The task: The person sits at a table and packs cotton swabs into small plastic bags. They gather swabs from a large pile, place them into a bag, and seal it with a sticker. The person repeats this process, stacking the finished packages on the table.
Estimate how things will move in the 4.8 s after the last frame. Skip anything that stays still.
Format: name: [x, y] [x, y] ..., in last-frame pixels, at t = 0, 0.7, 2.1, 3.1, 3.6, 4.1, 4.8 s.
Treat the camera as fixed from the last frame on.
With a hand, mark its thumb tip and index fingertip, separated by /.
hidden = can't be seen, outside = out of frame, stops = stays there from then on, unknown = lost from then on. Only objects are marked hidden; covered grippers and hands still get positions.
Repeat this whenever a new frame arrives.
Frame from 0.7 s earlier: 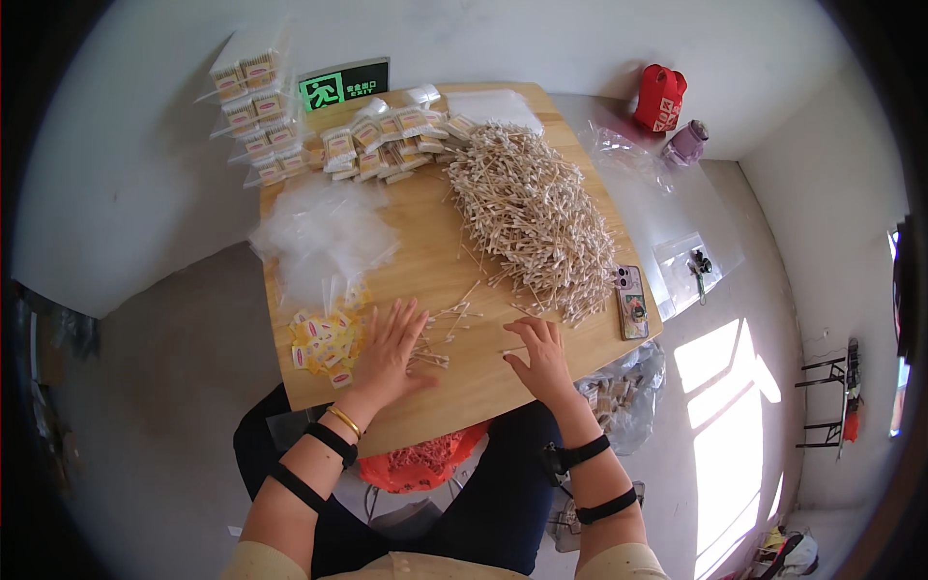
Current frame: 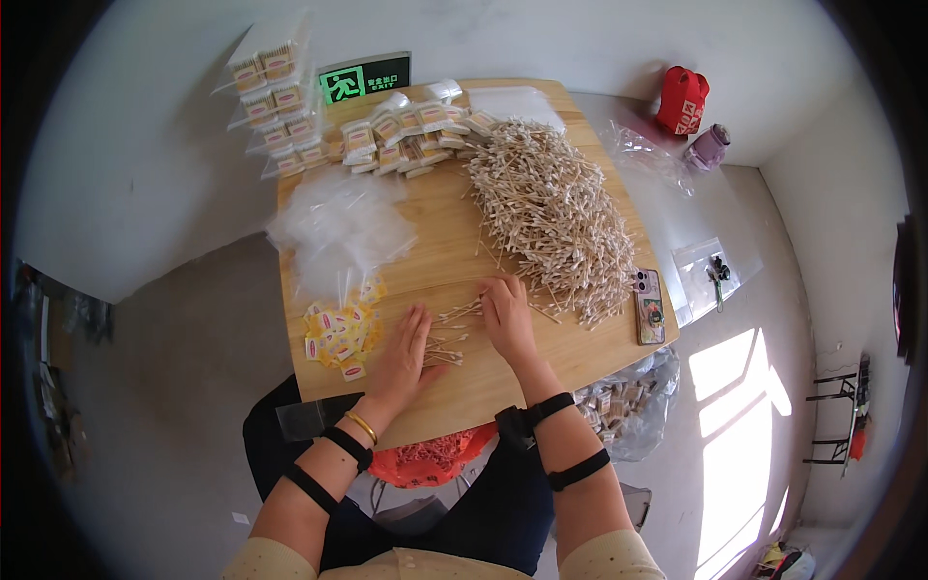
small bunch of cotton swabs: [451, 333] [448, 336] [430, 341] [438, 350] stops
left hand: [447, 367]/[428, 313] [449, 360]/[431, 307] [431, 364]/[421, 320] [450, 379]/[425, 329] [454, 385]/[427, 324] [444, 390]/[438, 338] [446, 390]/[428, 335]
right hand: [488, 298]/[484, 288] [474, 312]/[464, 291] [443, 334]/[436, 316] [483, 324]/[478, 310] [492, 330]/[485, 320] stops

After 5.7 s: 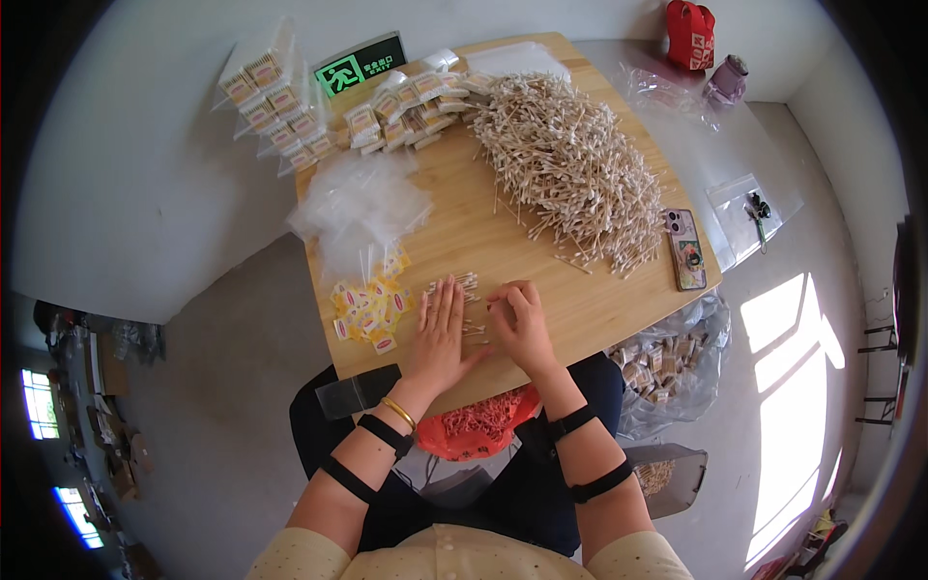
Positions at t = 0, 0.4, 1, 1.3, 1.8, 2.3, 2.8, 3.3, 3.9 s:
left hand: [491, 350]/[456, 287] [483, 347]/[445, 289] [461, 366]/[427, 320] unknown
right hand: [493, 311]/[495, 301] [486, 319]/[488, 313] [479, 314]/[480, 306] [476, 314]/[476, 308] [485, 307]/[485, 299] [488, 306]/[483, 300] [489, 305]/[483, 296] [493, 305]/[483, 291] [477, 322]/[480, 279]

